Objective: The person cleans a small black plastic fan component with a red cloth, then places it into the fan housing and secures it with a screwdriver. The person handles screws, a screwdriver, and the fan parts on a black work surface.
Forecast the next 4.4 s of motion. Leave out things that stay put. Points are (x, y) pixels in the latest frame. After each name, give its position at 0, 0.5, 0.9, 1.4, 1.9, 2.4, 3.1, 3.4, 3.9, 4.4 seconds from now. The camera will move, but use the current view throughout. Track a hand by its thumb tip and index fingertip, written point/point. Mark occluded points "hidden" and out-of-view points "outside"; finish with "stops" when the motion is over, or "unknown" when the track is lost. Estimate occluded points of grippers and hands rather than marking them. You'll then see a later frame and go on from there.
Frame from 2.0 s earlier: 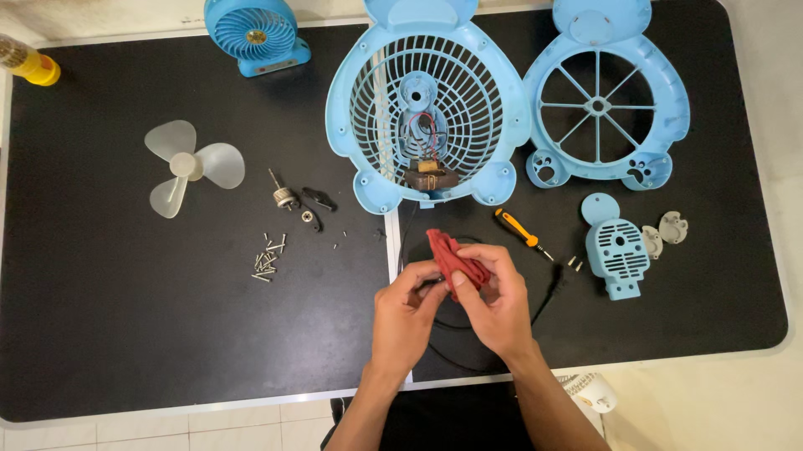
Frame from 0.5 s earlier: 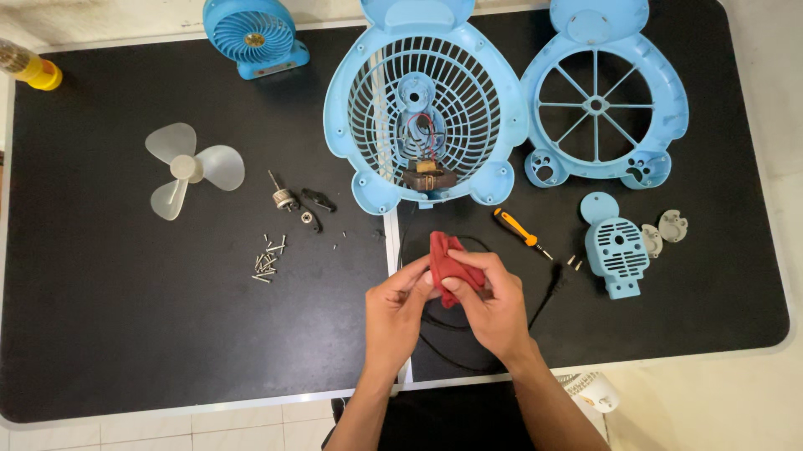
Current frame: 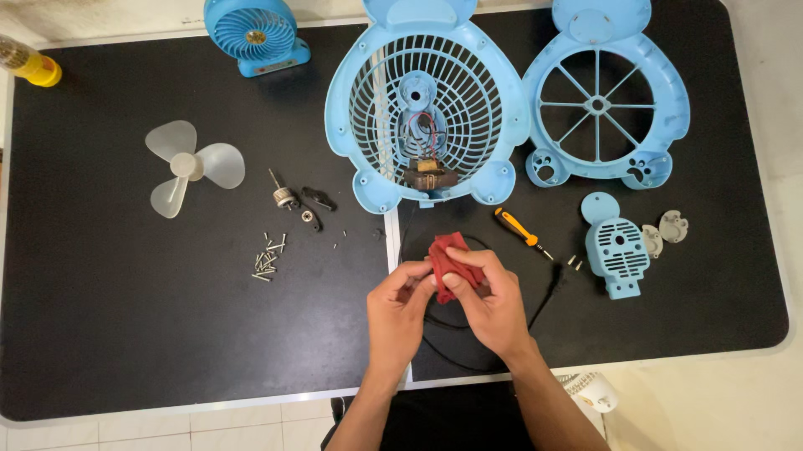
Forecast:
red cloth: (453, 266) (457, 271) (467, 263) (460, 263) (476, 261) (482, 261) (462, 267) stops
black plastic gearbox housing: hidden (440, 269) (446, 272) (437, 276) (451, 274) (455, 275) (441, 276) (434, 277) (435, 269) (438, 269)
left hand: (437, 277)/(439, 264) (442, 279)/(441, 262) (458, 285)/(452, 247) (439, 279)/(444, 252) (450, 281)/(452, 253) (456, 291)/(453, 258) (450, 289)/(445, 261) (448, 287)/(440, 262) (443, 281)/(440, 258) (450, 285)/(447, 258)
right hand: (449, 277)/(453, 253) (454, 274)/(453, 268) (464, 269)/(460, 254) (450, 272)/(455, 255) (462, 256)/(469, 250) (470, 260)/(481, 239) (453, 274)/(457, 255) (459, 275)/(452, 254) (457, 266)/(451, 256) (454, 264)/(455, 258)

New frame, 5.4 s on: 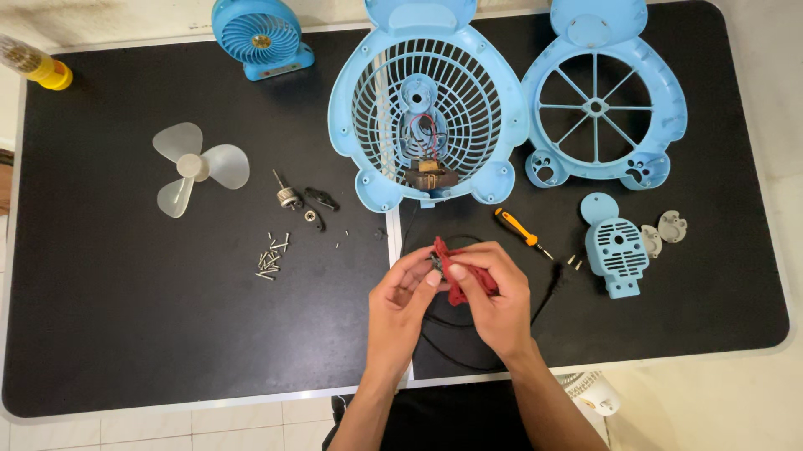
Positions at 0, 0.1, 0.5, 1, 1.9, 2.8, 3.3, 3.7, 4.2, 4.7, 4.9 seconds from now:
red cloth: (460, 272) (468, 272) (464, 273) (464, 272) (457, 270) (466, 276) (477, 278) (475, 279) (466, 288) stops
right hand: (455, 268)/(456, 259) (461, 259)/(459, 252) (455, 269)/(458, 258) (455, 263)/(454, 251) (451, 273)/(456, 254) (447, 282)/(451, 268) (463, 280)/(471, 262) (455, 280)/(460, 270) (448, 296)/(452, 277) (449, 279)/(456, 265) (446, 289)/(451, 265)

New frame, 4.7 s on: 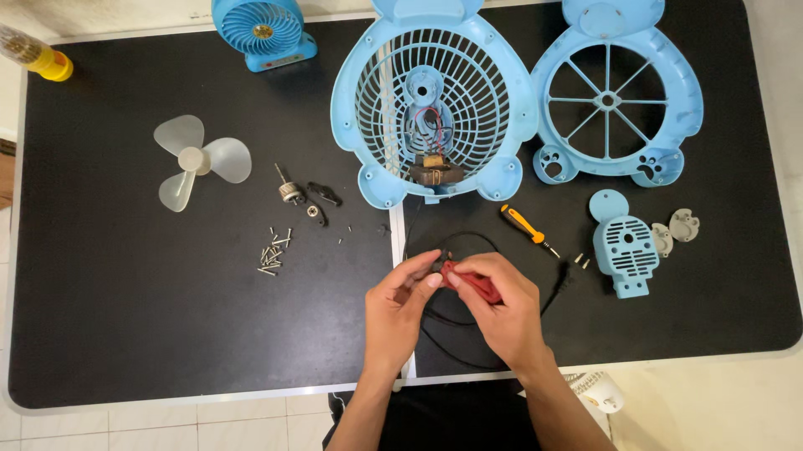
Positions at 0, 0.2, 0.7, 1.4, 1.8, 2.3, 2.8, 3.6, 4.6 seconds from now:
red cloth: (473, 283) (469, 285) (468, 286) (468, 286) (459, 294) (486, 290) (476, 273) (478, 267) (492, 257)
black plastic gearbox housing: (440, 262) (438, 261) (440, 263) (442, 265) (445, 271) (461, 271) (460, 251) (446, 253) (383, 266)
left hand: (437, 278)/(437, 254) (435, 277)/(435, 252) (439, 279)/(440, 254) (437, 278)/(442, 256) (437, 276)/(443, 256) (448, 282)/(461, 261) (454, 266)/(459, 242) (436, 260)/(442, 239) (390, 275)/(385, 257)
right hand: (451, 278)/(458, 264) (448, 289)/(453, 264) (451, 287)/(451, 272) (449, 282)/(450, 269) (465, 272)/(450, 275) (467, 281)/(471, 271) (488, 270)/(473, 266) (489, 264)/(474, 254) (486, 254)/(487, 244)

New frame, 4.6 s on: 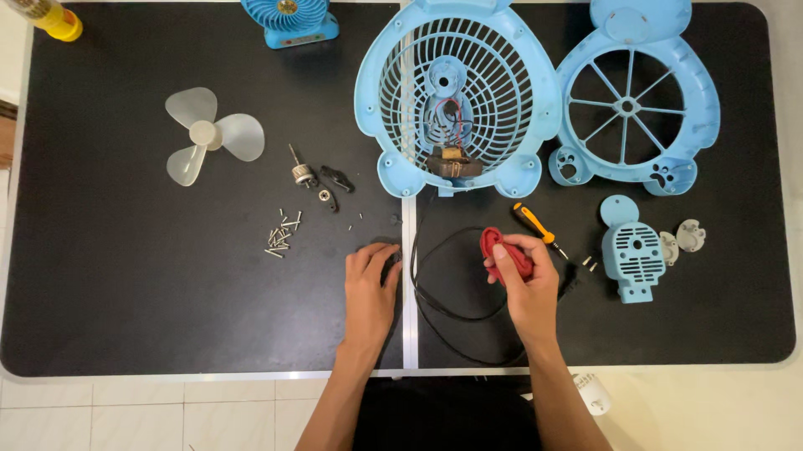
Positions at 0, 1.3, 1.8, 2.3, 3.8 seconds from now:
red cloth: (504, 254) (475, 256) (473, 262) (480, 240) (487, 244)
small dark plastic gear: (395, 218) (432, 247) (439, 253) (445, 248) (460, 253)
left hand: (399, 266)/(396, 247) (433, 256)/(429, 234) (445, 261)/(443, 239) (445, 259)/(443, 234) (454, 256)/(461, 245)
right hand: (499, 251)/(500, 241) (471, 257)/(465, 242) (451, 263)/(455, 249) (477, 240)/(470, 222) (490, 238)/(487, 225)

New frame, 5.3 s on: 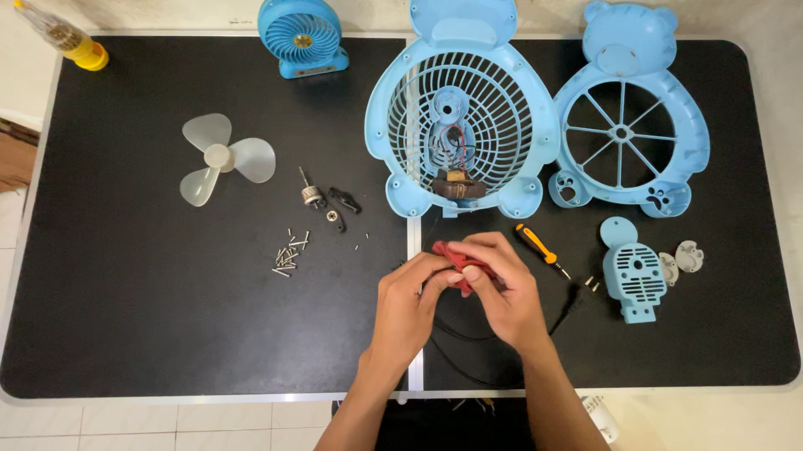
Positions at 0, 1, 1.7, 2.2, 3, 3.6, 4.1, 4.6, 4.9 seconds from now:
right hand: (467, 269)/(457, 251) (474, 261)/(464, 250) (462, 270)/(461, 257) (467, 265)/(468, 251) (469, 262)/(465, 251) (470, 264)/(469, 253) (478, 264)/(474, 257) (474, 267)/(474, 256) (475, 269)/(466, 256)

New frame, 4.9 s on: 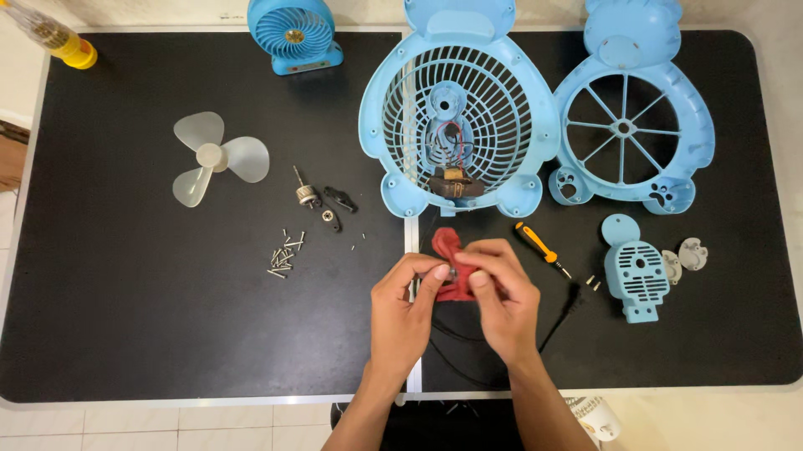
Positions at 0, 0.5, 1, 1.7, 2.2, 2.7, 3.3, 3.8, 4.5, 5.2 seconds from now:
red cloth: (457, 267) (457, 266) (461, 262) (459, 258) (455, 254) (448, 247) (451, 252) (459, 255) (459, 255) (451, 248)
small dark plastic gear: (450, 273) (448, 272) (449, 257) (451, 255) (444, 253) (436, 252) (443, 253) (448, 253) (449, 253) hidden
left hand: (446, 268)/(446, 268) (442, 268)/(445, 263) (440, 265)/(443, 251) (444, 266)/(443, 252) (435, 262)/(435, 250) (430, 258)/(429, 245) (434, 261)/(436, 247) (437, 259)/(438, 249) stops
right hand: (471, 269)/(461, 256) (465, 271)/(454, 256) (465, 257)/(455, 242) (477, 250)/(460, 240) (461, 248)/(453, 238) (453, 250)/(445, 232) (452, 258)/(445, 242) (461, 249)/(457, 240) (461, 252)/(461, 242) (462, 260)/(455, 248)

